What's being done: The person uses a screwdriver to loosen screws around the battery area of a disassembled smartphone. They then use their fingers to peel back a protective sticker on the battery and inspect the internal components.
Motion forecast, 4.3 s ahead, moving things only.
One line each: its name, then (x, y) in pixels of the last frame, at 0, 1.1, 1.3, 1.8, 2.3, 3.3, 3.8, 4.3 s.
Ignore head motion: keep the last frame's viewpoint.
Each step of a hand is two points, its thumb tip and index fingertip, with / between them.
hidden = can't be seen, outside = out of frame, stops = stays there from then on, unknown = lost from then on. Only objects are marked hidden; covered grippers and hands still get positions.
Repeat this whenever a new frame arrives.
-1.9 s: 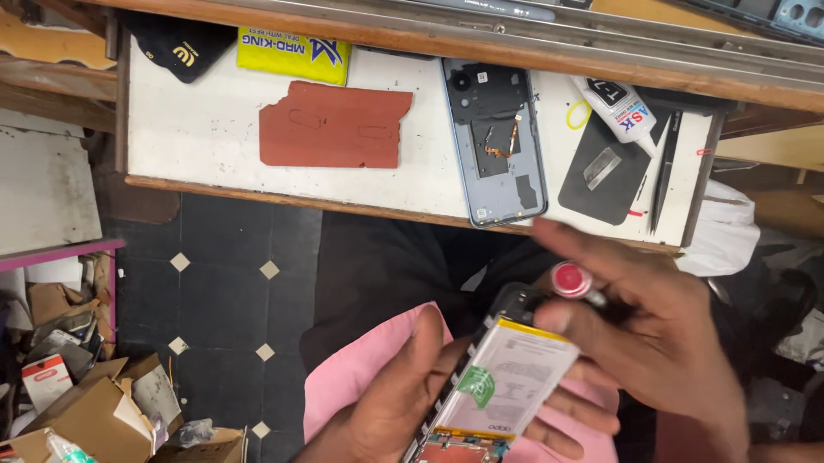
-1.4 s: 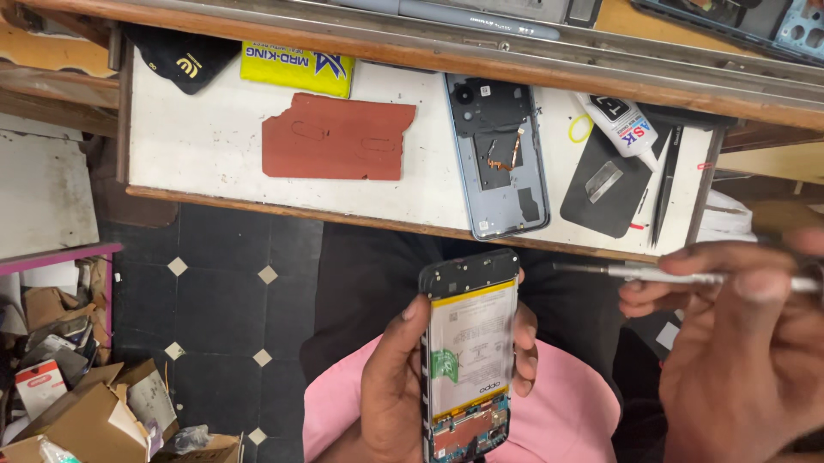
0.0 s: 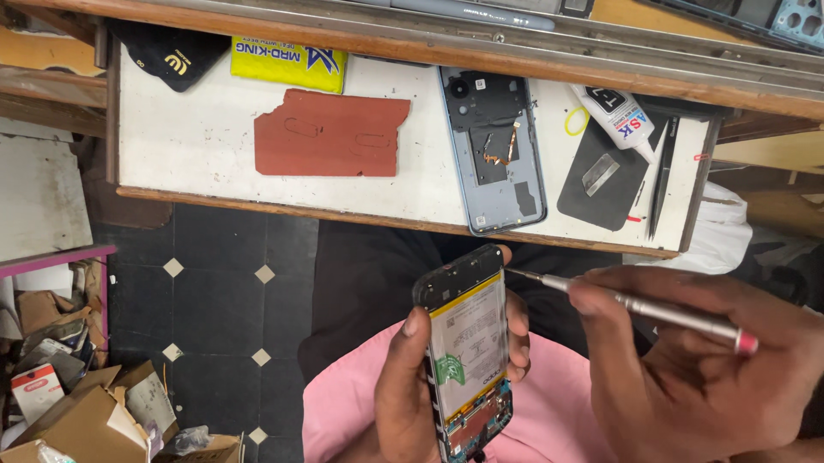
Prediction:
opened smartphone with exposed battery: (466, 358) (452, 302) (459, 300) (466, 303) (460, 303) (482, 309) (489, 299) (496, 322)
silver precision screwdriver with red cap: (633, 305) (583, 199) (593, 198) (594, 205) (586, 210) (629, 217) (655, 231) (663, 271)
left hand: (410, 304)/(498, 257) (403, 230)/(484, 213) (413, 224)/(493, 215) (426, 225)/(503, 221) (413, 223)/(495, 217) (426, 236)/(512, 205) (432, 219)/(524, 198) (434, 237)/(549, 216)
right hand: (603, 289)/(705, 289) (578, 188)/(635, 131) (584, 191)/(650, 134) (596, 207)/(645, 152) (584, 203)/(636, 176) (622, 208)/(681, 190) (646, 219)/(717, 201) (650, 258)/(728, 247)

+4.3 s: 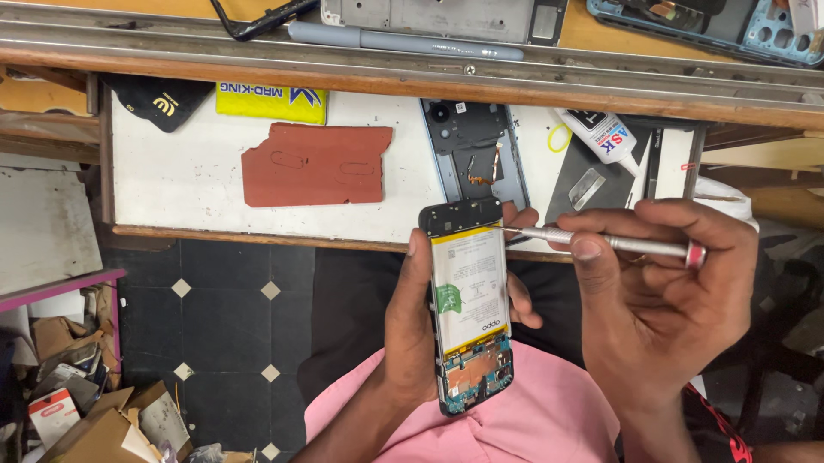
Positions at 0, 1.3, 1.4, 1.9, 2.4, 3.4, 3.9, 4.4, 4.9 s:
opened smartphone with exposed battery: (469, 304) (469, 329) (472, 330) (476, 330) (472, 330) (469, 323) (461, 309) (462, 305) (472, 324)
silver precision screwdriver with red cap: (603, 242) (592, 260) (598, 251) (604, 247) (602, 246) (612, 245) (591, 232) (619, 242) (603, 277)
left hand: (405, 229)/(512, 207) (397, 251)/(514, 238) (400, 252)/(517, 237) (411, 252)/(517, 233) (410, 252)/(512, 231) (400, 245)/(504, 221) (398, 242)/(493, 210) (396, 232)/(496, 206) (410, 254)/(516, 227)
right hand: (590, 231)/(653, 215) (576, 260)/(627, 226) (578, 257)/(628, 222) (594, 255)/(646, 213) (594, 234)/(647, 206) (596, 233)/(662, 206) (574, 226)/(631, 202) (606, 228)/(679, 215) (584, 267)/(656, 245)

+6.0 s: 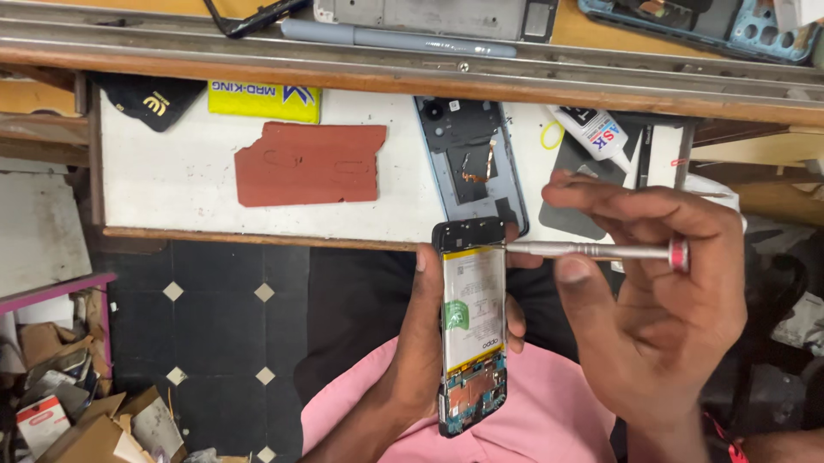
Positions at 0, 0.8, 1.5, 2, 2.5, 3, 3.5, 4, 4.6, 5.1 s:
opened smartphone with exposed battery: (472, 324) (477, 317) (454, 305) (458, 294) (463, 301) (467, 309) (460, 310) (458, 316) (451, 317) (450, 319)
silver precision screwdriver with red cap: (590, 251) (604, 236) (605, 233) (580, 224) (603, 225) (604, 227) (600, 221) (593, 213) (587, 219) (586, 224)
left hand: (411, 244)/(523, 239) (427, 240)/(516, 229) (378, 235)/(484, 201) (392, 225)/(492, 199) (395, 229)/(508, 207) (399, 241)/(509, 217) (396, 234)/(504, 217) (394, 235)/(503, 221) (386, 237)/(496, 220) (384, 240)/(496, 224)
right hand: (583, 246)/(631, 200) (599, 243)/(645, 190) (607, 220)/(663, 201) (575, 215)/(620, 192) (602, 211)/(660, 198) (595, 207)/(651, 201) (577, 213)/(636, 181) (599, 218)/(642, 158) (599, 216)/(640, 168) (588, 210)/(633, 170)

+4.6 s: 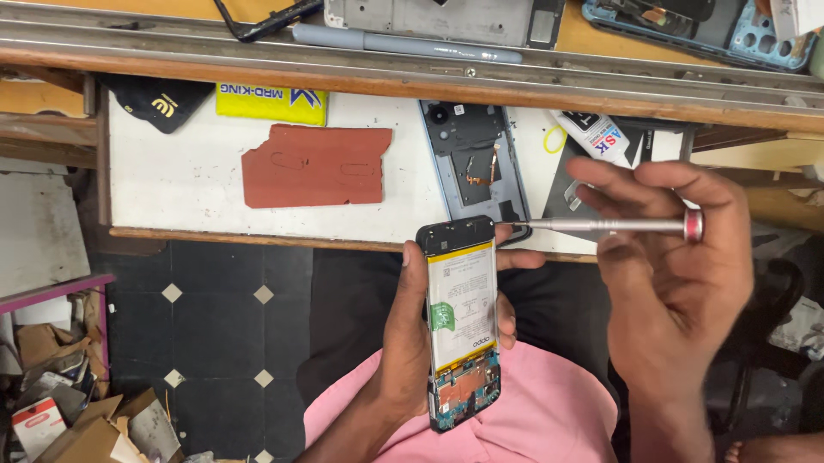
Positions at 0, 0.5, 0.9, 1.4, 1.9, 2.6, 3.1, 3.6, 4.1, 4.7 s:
silver precision screwdriver with red cap: (599, 225) (598, 230) (593, 230) (601, 238) (600, 240) (593, 219) (591, 223) (589, 227) (613, 249) (561, 275)
left hand: (398, 241)/(505, 224) (396, 244)/(505, 229) (390, 244)/(497, 227) (393, 241)/(506, 226) (403, 251)/(507, 230) (401, 238)/(499, 220) (402, 244)/(498, 227) (395, 246)/(490, 228) (400, 244)/(494, 226) (458, 277)/(508, 274)
right hand: (611, 222)/(652, 176) (600, 217)/(645, 178) (609, 211)/(639, 185) (617, 219)/(653, 198) (609, 215)/(650, 201) (590, 215)/(643, 172) (596, 217)/(643, 175) (594, 212)/(637, 191) (642, 206)/(663, 198) (514, 244)/(513, 234)

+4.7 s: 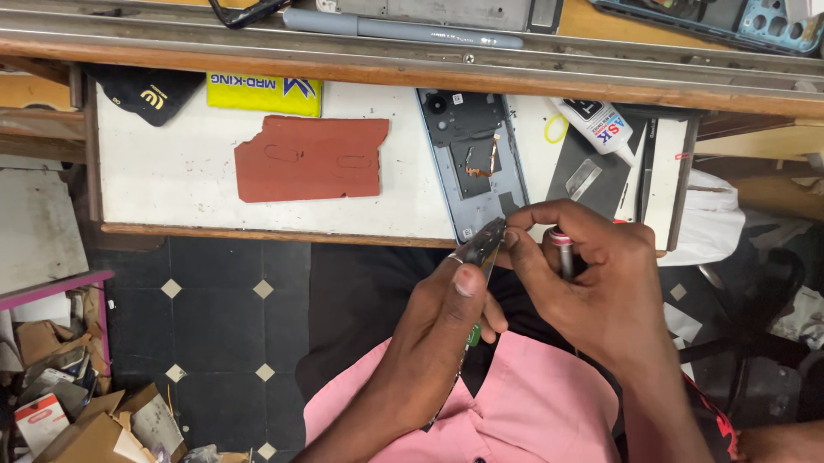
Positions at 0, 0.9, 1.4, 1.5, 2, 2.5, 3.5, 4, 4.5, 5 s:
opened smartphone with exposed battery: (469, 322) (469, 325) (464, 323) (465, 323) (465, 324) (442, 320) (457, 332) (454, 328) stops
silver precision screwdriver with red cap: (566, 268) (562, 266) (561, 261) (560, 260) (552, 262) (547, 242) (597, 256) (571, 250) (589, 239) (586, 235)
left hand: (461, 272)/(511, 267) (463, 276)/(512, 266) (435, 258)/(511, 271) (437, 262)/(511, 273) (458, 277)/(508, 269) (414, 250)/(485, 235) (395, 247)/(510, 245) (394, 251)/(498, 256) (400, 244)/(504, 238) (406, 244)/(504, 239)
right hand: (517, 236)/(516, 226) (513, 240)/(523, 231) (511, 238)/(519, 234) (509, 238)/(516, 232) (509, 246)/(519, 244) (516, 213)/(516, 208) (582, 243)/(666, 249) (549, 249)/(598, 237) (580, 242)/(636, 183) (576, 226)/(622, 176)

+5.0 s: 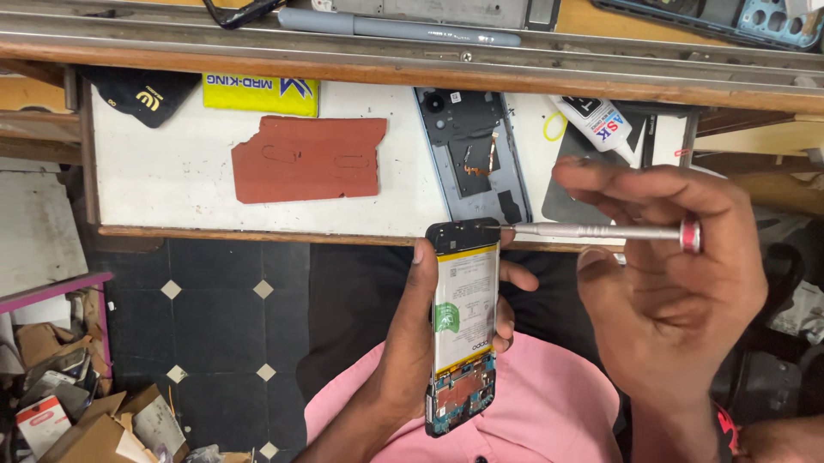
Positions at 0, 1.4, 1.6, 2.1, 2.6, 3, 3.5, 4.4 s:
silver precision screwdriver with red cap: (595, 231) (604, 229) (605, 226) (602, 228) (596, 228) (596, 233) (589, 229) (625, 256)
right hand: (584, 223)/(633, 171) (597, 210)/(647, 187) (597, 207)/(648, 183) (597, 209)/(648, 185) (586, 209)/(636, 185) (582, 222)/(634, 193) (586, 233)/(623, 187) (574, 221)/(570, 206)

